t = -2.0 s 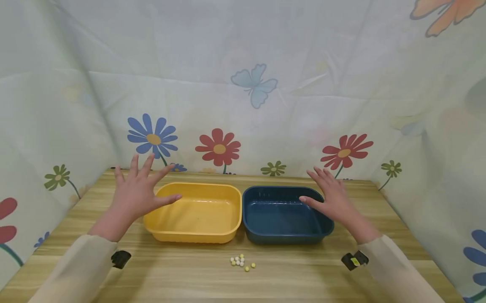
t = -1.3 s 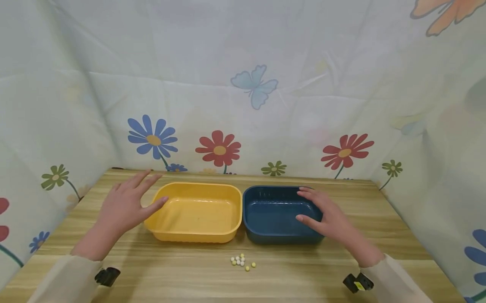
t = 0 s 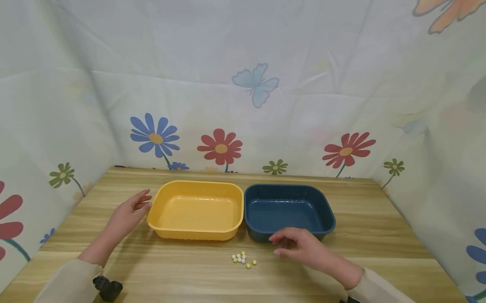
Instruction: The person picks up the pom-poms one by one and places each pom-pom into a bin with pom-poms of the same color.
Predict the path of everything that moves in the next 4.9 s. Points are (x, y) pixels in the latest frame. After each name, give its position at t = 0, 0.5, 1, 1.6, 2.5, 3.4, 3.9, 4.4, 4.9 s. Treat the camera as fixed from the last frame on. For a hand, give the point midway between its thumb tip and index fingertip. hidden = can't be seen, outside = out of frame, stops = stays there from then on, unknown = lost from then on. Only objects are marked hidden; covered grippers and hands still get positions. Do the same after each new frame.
yellow pom-pom: (254, 262) (254, 262) (254, 262) (255, 263) (258, 256) (270, 229) (274, 213) (271, 199) (264, 200)
right hand: (267, 244) (256, 256) (252, 259) (250, 260) (254, 257) (265, 229) (270, 213) (267, 199) (260, 200)

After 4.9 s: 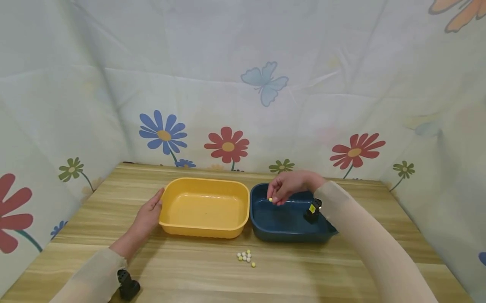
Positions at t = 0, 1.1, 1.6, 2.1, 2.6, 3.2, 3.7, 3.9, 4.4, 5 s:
yellow pom-pom: (270, 199) (263, 209) (263, 213) stops
right hand: (266, 199) (259, 208) (259, 212) (259, 212) (257, 204) (260, 189) (259, 211) (256, 227) (252, 258) (250, 262)

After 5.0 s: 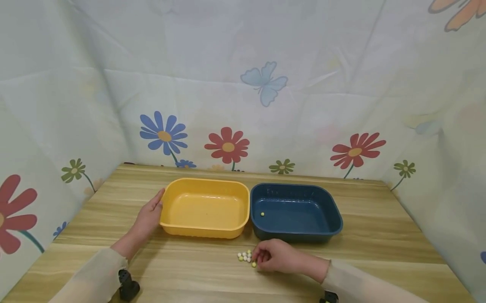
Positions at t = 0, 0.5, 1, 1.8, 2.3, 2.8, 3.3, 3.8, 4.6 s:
yellow pom-pom: (254, 264) (254, 264) (255, 264) (257, 263) (263, 253) (269, 241) (275, 225) (281, 208) (276, 206)
right hand: (250, 262) (251, 263) (250, 263) (252, 262) (259, 253) (265, 241) (270, 225) (276, 209) (272, 206)

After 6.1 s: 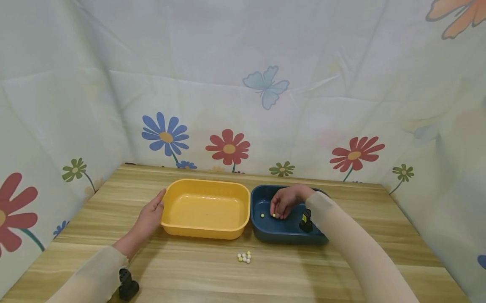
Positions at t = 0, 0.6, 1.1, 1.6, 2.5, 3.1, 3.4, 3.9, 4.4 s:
right hand: (270, 214) (269, 216) (269, 216) (268, 202) (259, 226) (251, 255) (249, 259) (247, 261) (247, 261)

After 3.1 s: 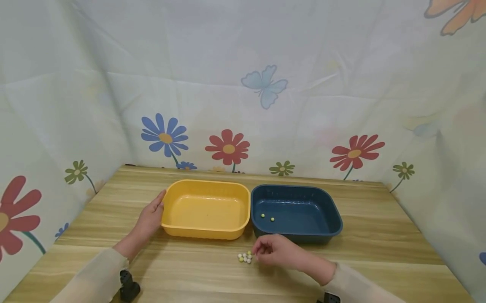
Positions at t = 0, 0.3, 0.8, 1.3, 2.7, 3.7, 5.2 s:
white pom-pom: (249, 261) (249, 261) (249, 261) (250, 264) (241, 226) (216, 193) (201, 203)
right hand: (251, 254) (249, 258) (247, 261) (247, 261) (236, 226) (213, 194) (199, 203)

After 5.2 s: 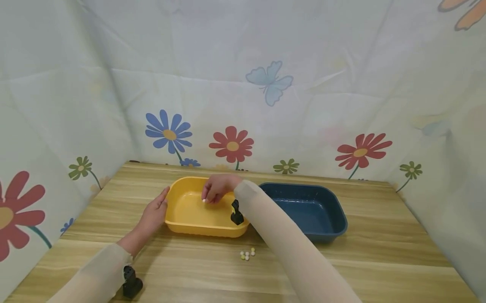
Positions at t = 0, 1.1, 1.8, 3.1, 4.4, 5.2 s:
right hand: (202, 200) (201, 207) (199, 187) (241, 213) (250, 253) (250, 256)

